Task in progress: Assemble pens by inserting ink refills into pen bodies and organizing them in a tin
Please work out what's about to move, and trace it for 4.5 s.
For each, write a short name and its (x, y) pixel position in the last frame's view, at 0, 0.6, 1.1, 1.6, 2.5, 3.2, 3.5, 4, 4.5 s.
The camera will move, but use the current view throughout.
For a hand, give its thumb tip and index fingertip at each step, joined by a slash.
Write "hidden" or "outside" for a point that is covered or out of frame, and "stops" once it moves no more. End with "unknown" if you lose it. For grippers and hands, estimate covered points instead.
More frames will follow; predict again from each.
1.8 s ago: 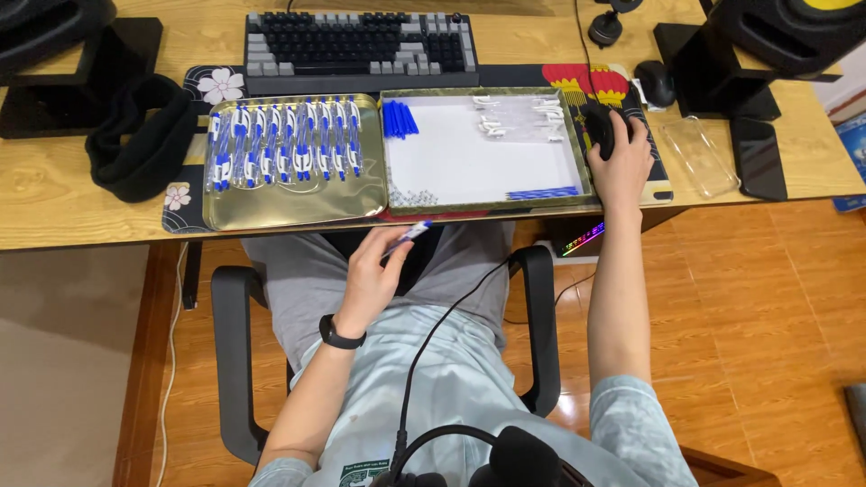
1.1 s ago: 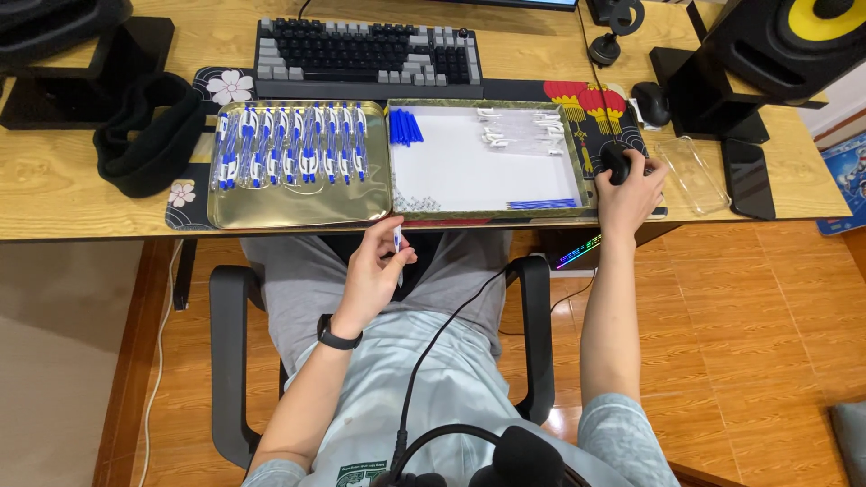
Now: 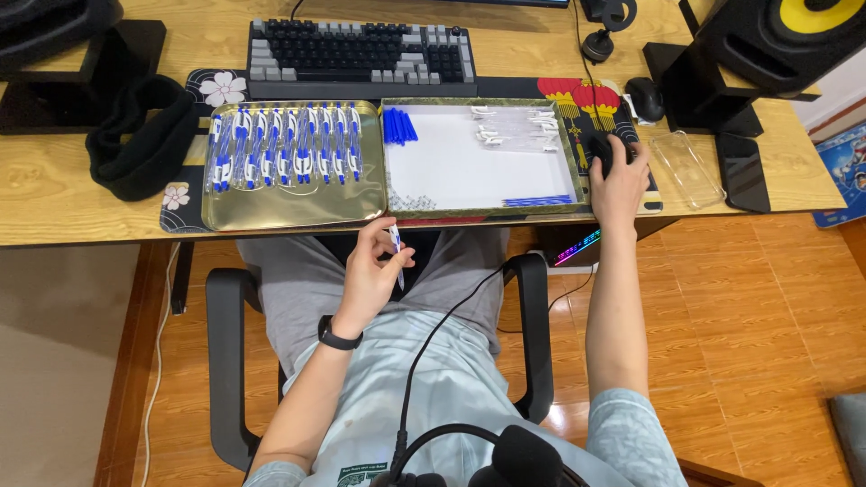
black wired computer mouse: (598, 150) (589, 135) (588, 135) (591, 134) (589, 134) (597, 145) stops
assembled blue and white pen: (396, 250) (402, 235) (335, 187) (348, 123) (375, 164) (369, 156) stops
clear pen body with white clip: hidden hidden hidden hidden hidden hidden hidden (512, 184) (399, 235)
left hand: (408, 250)/(392, 217) (410, 249)/(396, 231) (337, 200)/(334, 192) (354, 132)/(345, 113) (367, 166)/(374, 157) (371, 163)/(365, 152) (373, 174)/(373, 162) (415, 251)/(416, 230) (397, 244)/(392, 230)
right hand: (597, 161)/(611, 137) (584, 145)/(596, 122) (581, 145)/(608, 114) (583, 146)/(610, 115) (583, 145)/(606, 121) (540, 155)/(540, 149) (519, 161)/(523, 153) (482, 189)/(483, 166) (442, 175)/(435, 174)

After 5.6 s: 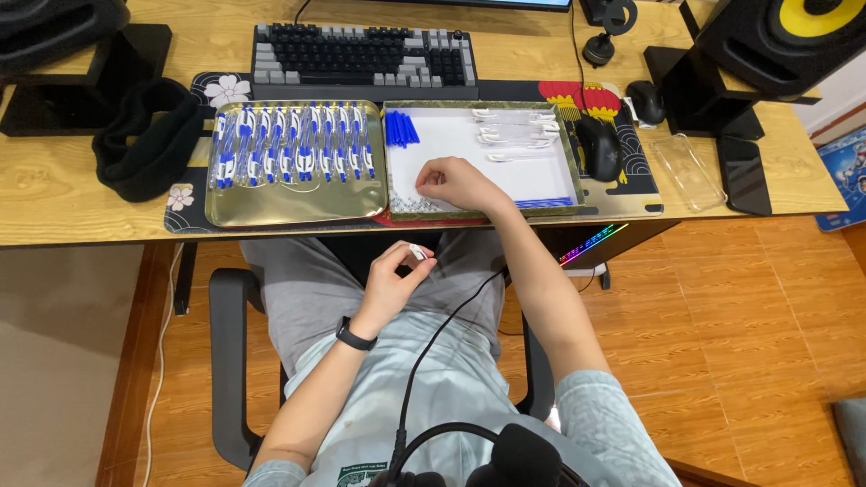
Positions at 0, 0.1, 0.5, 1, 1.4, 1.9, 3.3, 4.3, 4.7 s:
small metal spring: hidden hidden hidden (435, 201) (437, 198) (441, 179) hidden hidden hidden
thin blue ink refill: hidden hidden hidden hidden hidden hidden hidden (529, 203) (451, 230)
left hand: (434, 260)/(430, 256) (434, 260)/(430, 257) (434, 262)/(432, 257) (435, 263)/(433, 254) (436, 264)/(436, 255) (435, 261)/(435, 252) (415, 252)/(418, 236) (422, 256)/(422, 247) (418, 258)/(416, 235)
right hand: (419, 194)/(420, 189) (421, 196)/(422, 189) (433, 208)/(427, 198) (435, 198)/(434, 190) (439, 191)/(436, 184) (447, 180)/(440, 171) (426, 248)/(414, 231) (522, 203)/(521, 200) (466, 232)/(454, 226)

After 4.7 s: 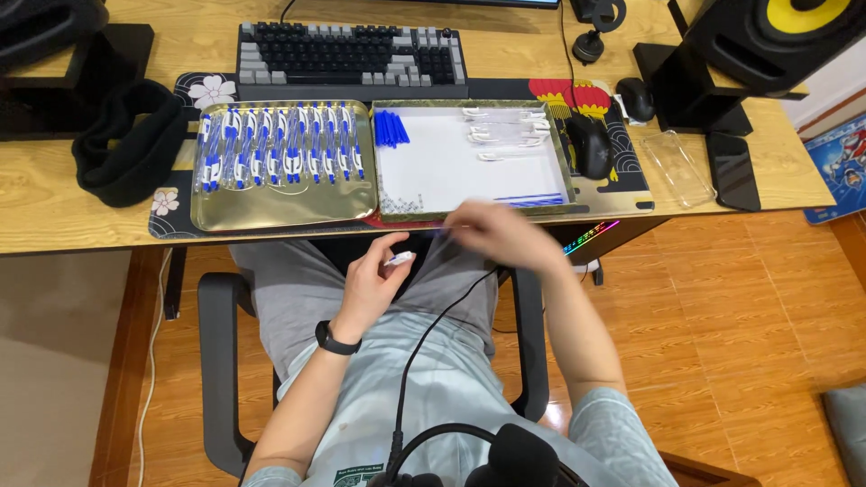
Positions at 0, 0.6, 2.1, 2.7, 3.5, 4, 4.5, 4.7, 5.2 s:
clear pen body with white clip: (396, 260) (381, 251) (401, 255) (387, 249) (393, 254) (395, 254) (393, 255) (388, 254) (401, 264)
blue pen plunger: hidden hidden hidden hidden (410, 135) (416, 136) (430, 160) (435, 169) (429, 244)
left hand: (407, 260)/(405, 236) (396, 248)/(391, 247) (411, 256)/(417, 230) (398, 250)/(394, 236) (405, 254)/(403, 242) (407, 255)/(405, 243) (406, 253)/(411, 235) (402, 249)/(402, 237) (417, 260)/(418, 251)
right hand: (455, 233)/(443, 227) (438, 239)/(437, 229) (444, 229)/(461, 206) (448, 163)/(453, 134) (428, 144)/(417, 137) (426, 146)/(419, 140) (439, 164)/(431, 156) (433, 178)/(429, 155) (436, 240)/(442, 226)

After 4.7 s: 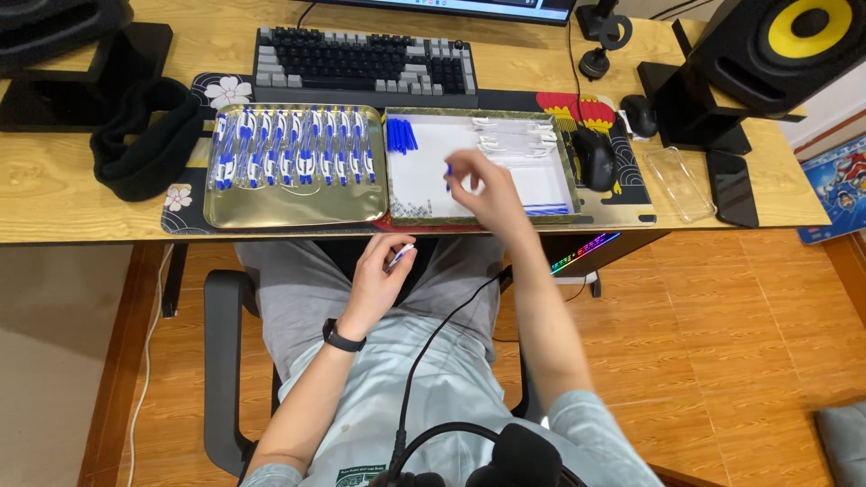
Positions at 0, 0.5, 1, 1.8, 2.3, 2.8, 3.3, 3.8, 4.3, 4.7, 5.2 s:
clear pen body with white clip: (399, 256) (412, 267) (406, 263) (408, 265) (406, 265) (405, 266) (407, 265) (411, 259) (416, 258) (421, 260) (409, 258)
blue pen plunger: (449, 174) (441, 247) (432, 248) (426, 254) (430, 251) (430, 250) (424, 255) (430, 250) (439, 256) (445, 258) (421, 205)
left hand: (414, 252)/(414, 240) (427, 263)/(429, 254) (420, 260)/(423, 252) (421, 259)/(425, 253) (419, 259)/(422, 254) (419, 260)/(423, 254) (420, 261)/(424, 253) (427, 266)/(422, 240) (411, 258)/(418, 250) (418, 263)/(424, 254) (413, 258)/(416, 249)
right hand: (446, 184)/(444, 161) (448, 243)/(454, 231) (438, 245)/(442, 235) (432, 251)/(434, 244) (445, 244)/(447, 240) (439, 248)/(441, 239) (431, 255)/(429, 246) (429, 252)/(431, 244) (441, 256)/(432, 252) (444, 256)/(432, 254) (440, 248)/(422, 250)

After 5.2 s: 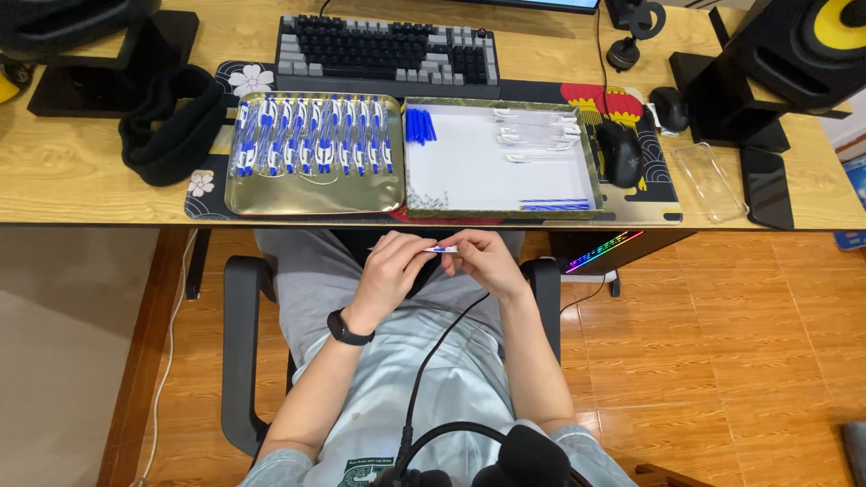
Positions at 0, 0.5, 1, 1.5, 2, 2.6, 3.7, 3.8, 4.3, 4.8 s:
clear pen body with white clip: (428, 250) (371, 185) (395, 116) (393, 115) (392, 113) (395, 121) stops
blue pen plunger: (441, 197) (420, 148) (402, 104) hidden hidden hidden hidden hidden hidden hidden
clear pen body with white clip: (537, 158) (537, 158) (537, 158) (537, 158) (537, 158) (536, 160) (436, 235) (438, 236) stops
small metal spring: hidden hidden hidden hidden hidden hidden hidden hidden (446, 200) (462, 192)
left hand: (432, 250)/(434, 241) (381, 197)/(375, 184) (393, 123)/(393, 110) (387, 124)/(390, 122) (392, 112)/(391, 106) (420, 214)/(432, 203) (434, 246)/(437, 226) (436, 246)/(438, 228) stops
right hand: (459, 240)/(440, 243) (487, 226)/(463, 219) (481, 229)/(462, 224) (484, 228)/(469, 223) (489, 224)/(473, 225) (534, 169)/(532, 158) (458, 187)/(453, 185) (458, 183)/(453, 178) (450, 202)/(444, 194) (463, 192)/(463, 187)

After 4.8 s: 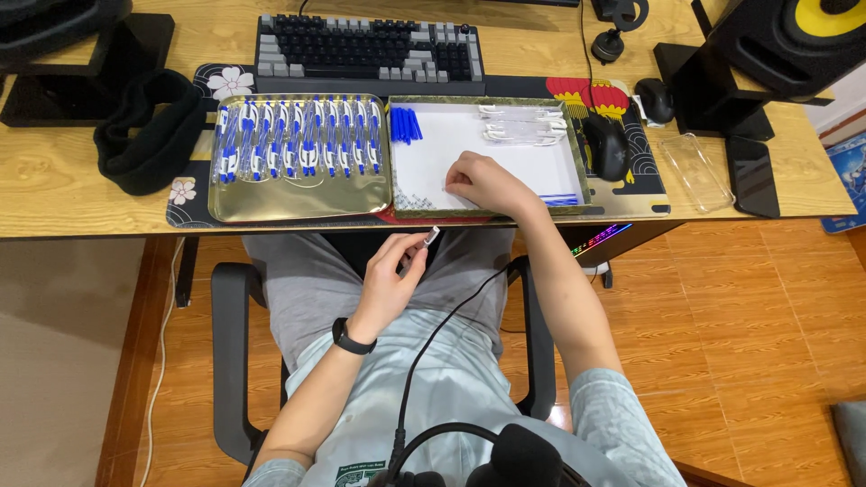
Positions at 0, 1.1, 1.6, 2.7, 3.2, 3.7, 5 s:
clear pen body with white clip: (426, 241) (414, 243) (411, 241) (391, 235) (392, 240) (385, 203) (369, 214)
small metal spring: (447, 191) (433, 234) hidden hidden hidden hidden hidden
thin blue ink refill: hidden hidden hidden (525, 167) (434, 236) (473, 176) (372, 212)
left hand: (424, 250)/(427, 234) (412, 248)/(415, 237) (410, 246)/(412, 233) (403, 242)/(394, 227) (408, 243)/(405, 237) (399, 207)/(401, 193) (384, 213)/(386, 201)
right hand: (448, 190)/(448, 185) (434, 236)/(428, 227) (447, 218)/(443, 205) (514, 176)/(506, 170) (441, 239)/(428, 229) (486, 170)/(485, 158) (428, 132)/(417, 128)

